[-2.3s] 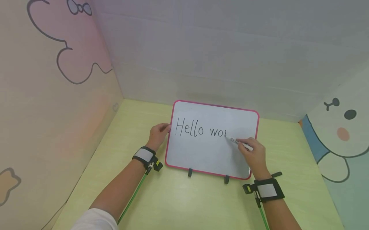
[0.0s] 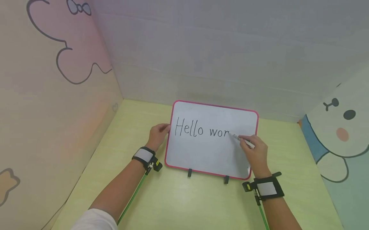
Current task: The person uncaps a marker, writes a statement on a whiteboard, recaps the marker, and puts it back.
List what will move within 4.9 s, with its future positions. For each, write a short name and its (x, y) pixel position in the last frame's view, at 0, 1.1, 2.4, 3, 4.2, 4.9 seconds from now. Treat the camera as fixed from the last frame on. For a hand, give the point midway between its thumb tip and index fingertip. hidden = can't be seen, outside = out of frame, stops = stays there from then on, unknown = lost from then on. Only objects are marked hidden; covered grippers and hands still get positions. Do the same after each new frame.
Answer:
white whiteboard marker: (243, 140) (245, 137) (245, 144) (245, 144) (252, 145) (253, 144)
right hand: (240, 138) (244, 136) (242, 143) (243, 143) (250, 144) (251, 144)

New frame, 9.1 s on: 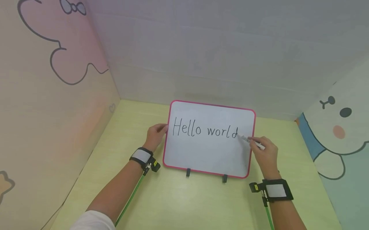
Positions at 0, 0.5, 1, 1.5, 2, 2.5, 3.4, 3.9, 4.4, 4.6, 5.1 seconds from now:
white whiteboard marker: (251, 141) (252, 144) (254, 145) (258, 142) (259, 142) (257, 140) (256, 145) (256, 145) (258, 149) stops
right hand: (250, 140) (251, 142) (252, 143) (257, 140) (258, 139) (256, 138) (254, 143) (255, 144) (257, 147) stops

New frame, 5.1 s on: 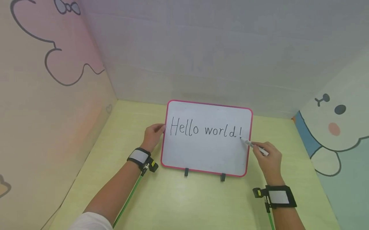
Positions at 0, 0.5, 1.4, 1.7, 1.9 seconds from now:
white whiteboard marker: (255, 146) (254, 147) (266, 147) (281, 147) (287, 155)
right hand: (254, 145) (253, 146) (267, 147) (279, 154) (283, 159)

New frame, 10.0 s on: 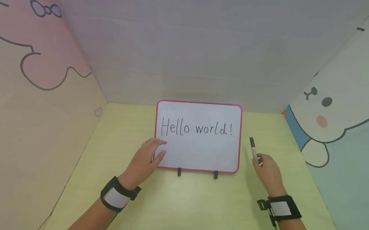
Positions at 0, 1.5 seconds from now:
black marker cap: (252, 142) (255, 152)
left hand: (165, 148) (169, 155)
right hand: (255, 159) (256, 171)

